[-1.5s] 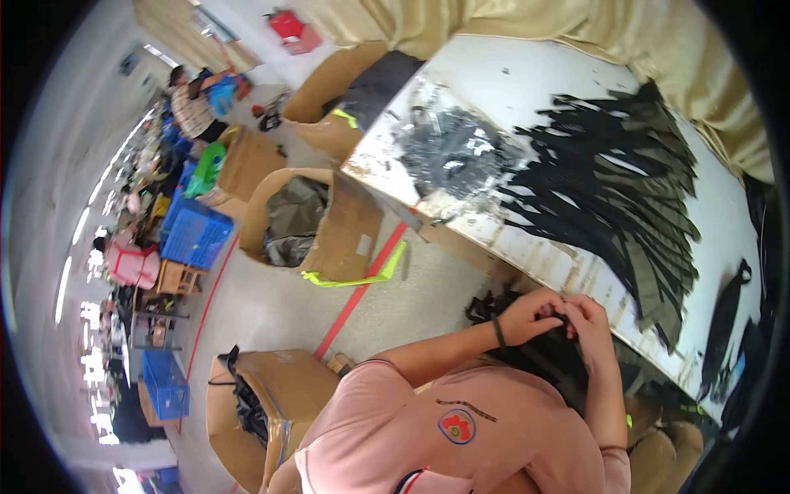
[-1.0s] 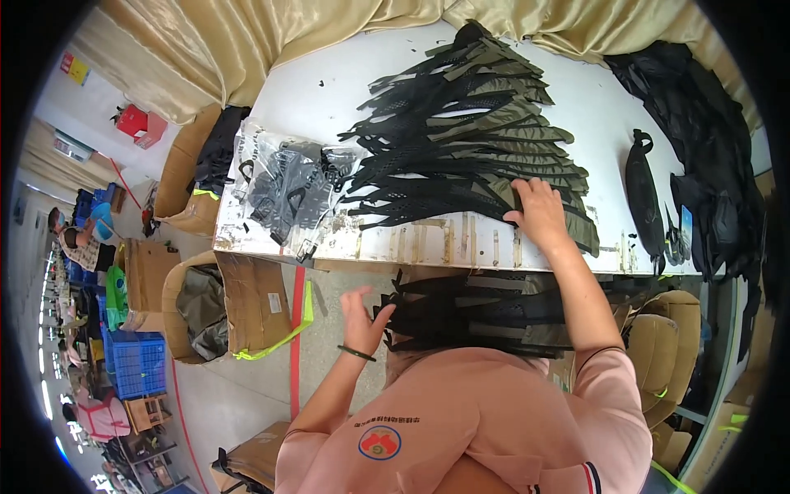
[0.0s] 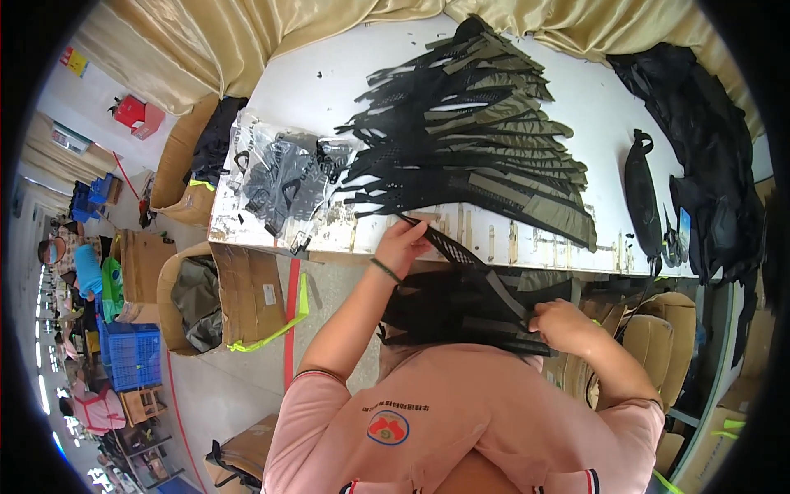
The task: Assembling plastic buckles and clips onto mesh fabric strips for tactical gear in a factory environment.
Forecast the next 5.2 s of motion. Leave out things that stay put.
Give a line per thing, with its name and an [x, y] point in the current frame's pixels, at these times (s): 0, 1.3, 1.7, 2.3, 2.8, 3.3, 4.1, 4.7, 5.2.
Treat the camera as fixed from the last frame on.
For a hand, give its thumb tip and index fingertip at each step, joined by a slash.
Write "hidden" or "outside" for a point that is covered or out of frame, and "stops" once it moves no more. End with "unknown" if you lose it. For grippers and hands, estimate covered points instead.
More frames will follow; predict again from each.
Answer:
black and olive mesh strip: [491, 279] [499, 289] [498, 281] [509, 282] stops
black plastic buckle: hidden [325, 192] [394, 250] [408, 263] [413, 265] [418, 263] [415, 275] [426, 270] [431, 274]
left hand: [422, 226]/[427, 224] [336, 192]/[330, 195] [384, 247]/[383, 244] [408, 268]/[404, 258] [411, 275]/[407, 264] [412, 273]/[410, 266] [408, 272]/[412, 270] [418, 264]/[414, 265] [426, 281]/[425, 274]
right hand: [544, 334]/[536, 332] [413, 263]/[411, 263] [410, 264]/[406, 268] [421, 266]/[418, 272] [424, 269]/[419, 271] [427, 270]/[422, 269] [427, 281]/[426, 276] [429, 287]/[435, 274] [432, 284]/[444, 270]

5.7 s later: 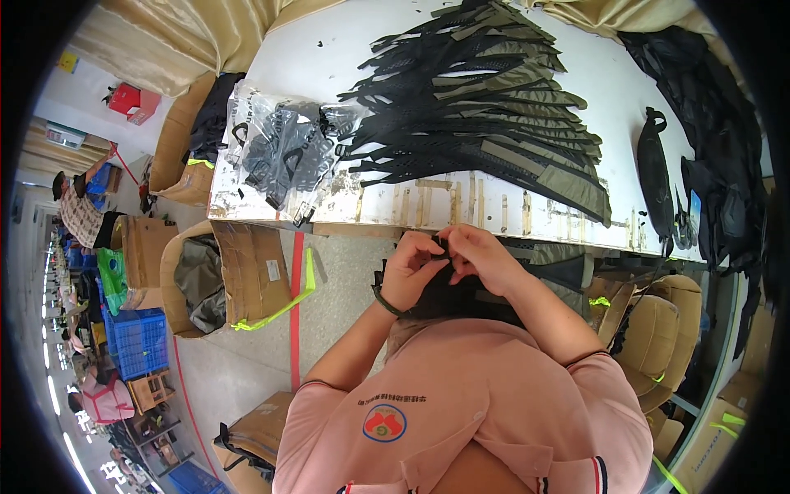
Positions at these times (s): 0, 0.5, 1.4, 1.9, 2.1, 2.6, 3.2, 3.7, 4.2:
black and olive mesh strip: [533, 256] [482, 279] hidden hidden hidden hidden hidden hidden hidden
black and olive mesh strip: [486, 159] [492, 159] [507, 224] [513, 253] [519, 252] [532, 257] [539, 260] [533, 260] [526, 257]
black plastic buckle: hidden hidden hidden hidden [336, 150] [420, 233] [428, 241] stops
left hand: [445, 264]/[439, 250] [386, 276]/[377, 264] [416, 214]/[415, 214] [344, 155]/[331, 148] [347, 155]/[337, 155] [407, 223]/[417, 219] [420, 233]/[431, 229] stops
right hand: [449, 243]/[445, 241] [503, 182]/[510, 165] [502, 232]/[500, 204] [423, 246]/[420, 239] [432, 241]/[428, 236] [440, 238]/[435, 238] [442, 248]/[436, 250] [444, 251]/[441, 246] [442, 243]/[441, 236]

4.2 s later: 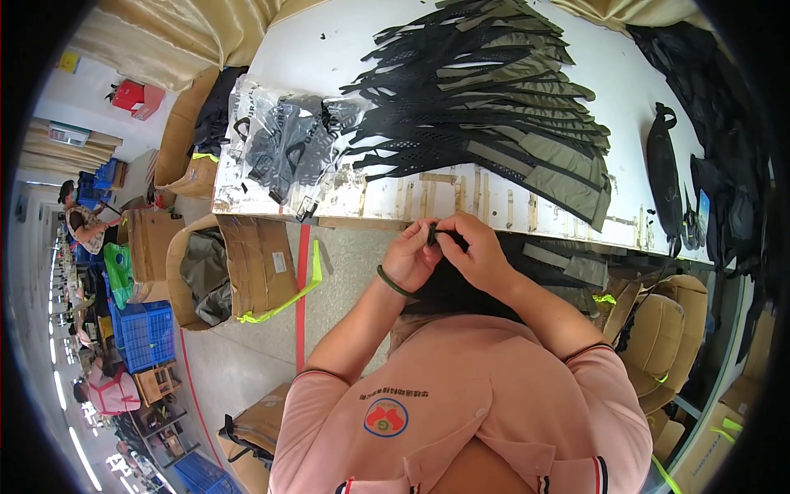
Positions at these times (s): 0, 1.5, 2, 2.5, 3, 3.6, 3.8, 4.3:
black and olive mesh strip: [531, 253] [538, 256] [538, 257] [537, 256] [501, 280] [488, 278] hidden hidden
black and olive mesh strip: [484, 156] [484, 156] [484, 156] [484, 156] [484, 156] [510, 195] [523, 219] [544, 209]
black plastic buckle: [432, 235] [454, 233] [461, 235] [457, 239] [426, 283] hidden hidden hidden
left hand: [426, 225]/[438, 222] [445, 237]/[443, 230] [450, 243]/[456, 236] [460, 259]/[458, 240] [434, 290]/[425, 279] [440, 177]/[453, 180] [421, 169]/[428, 168] [435, 205]/[435, 204]
right hand: [445, 238]/[444, 230] [452, 250]/[468, 238] [464, 244]/[478, 237] [465, 234]/[470, 225] [471, 218]/[472, 211] [536, 216]/[528, 207] [561, 248]/[552, 241] [449, 215]/[445, 196]

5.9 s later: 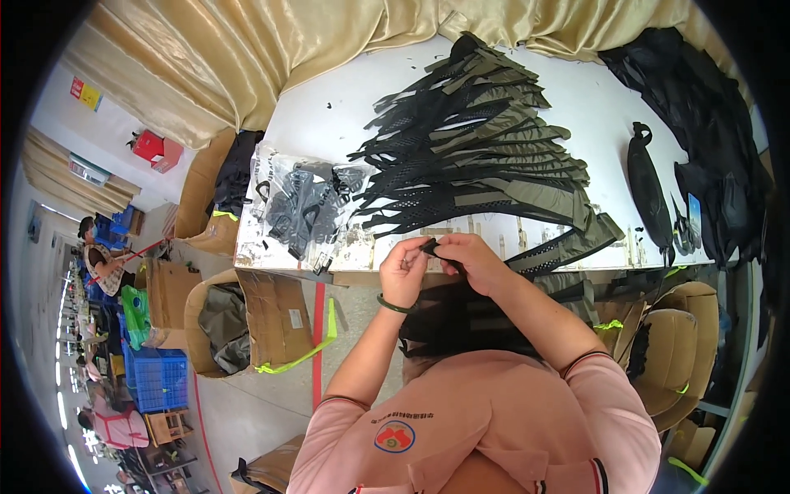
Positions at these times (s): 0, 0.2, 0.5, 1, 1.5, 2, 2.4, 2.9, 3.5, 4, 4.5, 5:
black and olive mesh strip: [533, 261] [532, 261] [532, 260] [539, 260] [540, 282] [537, 287] [539, 302] [531, 292] [547, 279] [513, 308] [513, 313] hidden
black and olive mesh strip: hidden hidden hidden hidden hidden hidden hidden hidden hidden [491, 201] [490, 206] [518, 262]
black plastic buckle: [428, 247] [430, 244] [431, 246] [442, 252] [449, 270] [454, 296] [475, 315] [483, 312] [478, 294] hidden hidden hidden
left hand: [426, 255]/[426, 240] [428, 255]/[425, 240] [421, 256]/[423, 243] [433, 261]/[436, 249] [443, 269]/[448, 272] [448, 290]/[443, 291] [470, 325]/[467, 319] [479, 326]/[476, 318] [483, 311]/[480, 303] [415, 326]/[412, 318] [460, 284]/[470, 284] [444, 239]/[444, 240]
right hand: [438, 252]/[437, 257] [440, 249]/[438, 252] [441, 253]/[439, 256] [450, 259]/[445, 254] [459, 287]/[454, 284] [464, 314]/[467, 298] [470, 329]/[487, 315] [480, 322]/[493, 305] [486, 286]/[481, 284] [506, 244]/[507, 229] [531, 214]/[526, 201] [571, 278]/[562, 272]

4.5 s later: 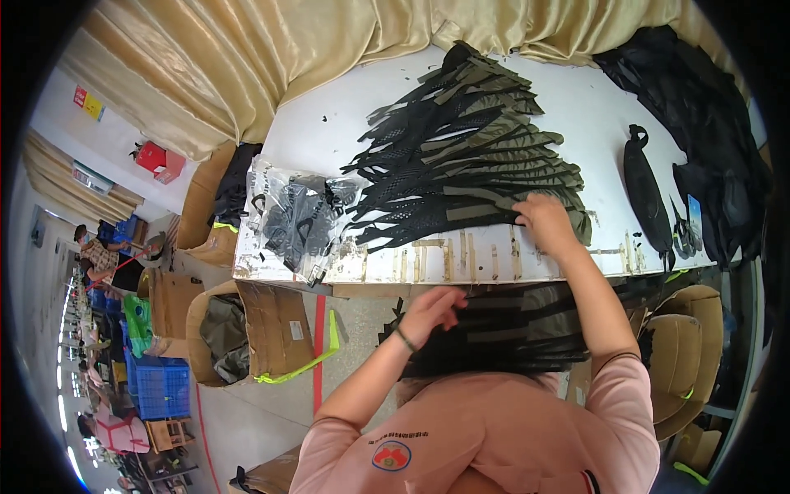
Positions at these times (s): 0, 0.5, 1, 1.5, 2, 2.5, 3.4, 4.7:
black and olive mesh strip: [481, 216] [508, 272] [501, 263] [492, 263] [505, 262] [508, 263] [509, 262] [521, 266]
black plastic buckle: hidden hidden hidden hidden hidden [333, 216] [377, 256] [411, 277]
left hand: [452, 296]/[462, 295] [434, 250]/[434, 252] [397, 280]/[397, 266] [395, 269]/[389, 269] [397, 271]/[394, 270] [340, 224]/[332, 213] [364, 250]/[372, 254] [402, 273]/[424, 268]
right hand: [524, 223]/[518, 209] [564, 286]/[555, 281] [569, 263]/[561, 258] [565, 268]/[560, 258] [424, 277]/[419, 251] [407, 274]/[407, 271] [406, 261]/[402, 258] [426, 281]/[424, 277]

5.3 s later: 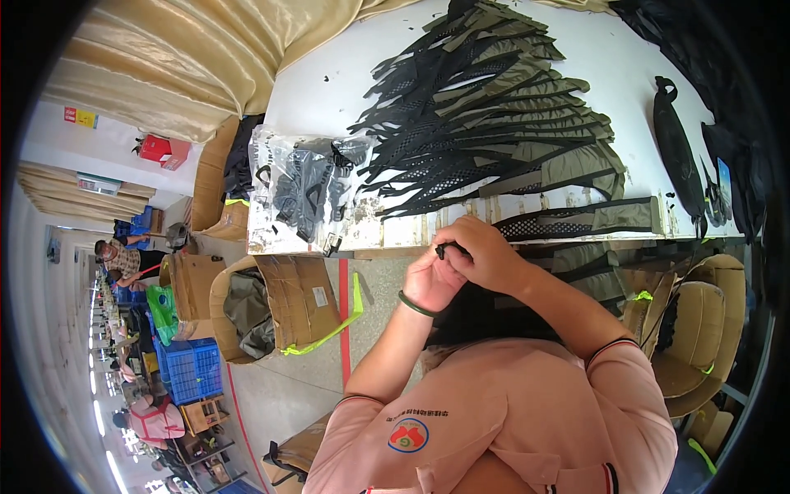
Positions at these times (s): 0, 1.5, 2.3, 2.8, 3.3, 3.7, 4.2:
black and olive mesh strip: [553, 225] [563, 234] [567, 238] [565, 237] [554, 237] [549, 233] [554, 238]
black plastic buckle: [441, 251] [447, 258] [453, 260] [450, 256] [450, 243] [456, 248] [477, 254]
left hand: [434, 243]/[454, 235] [436, 249]/[458, 241] [446, 252]/[469, 240] [441, 247]/[457, 236] [446, 239]/[442, 245] [446, 244]/[441, 248] [489, 273]/[472, 249]
right hand: [454, 248]/[442, 239] [463, 261]/[448, 246] [467, 265]/[454, 252] [462, 264]/[455, 252] [458, 269]/[459, 262] [457, 262]/[471, 247] [479, 260]/[495, 245]

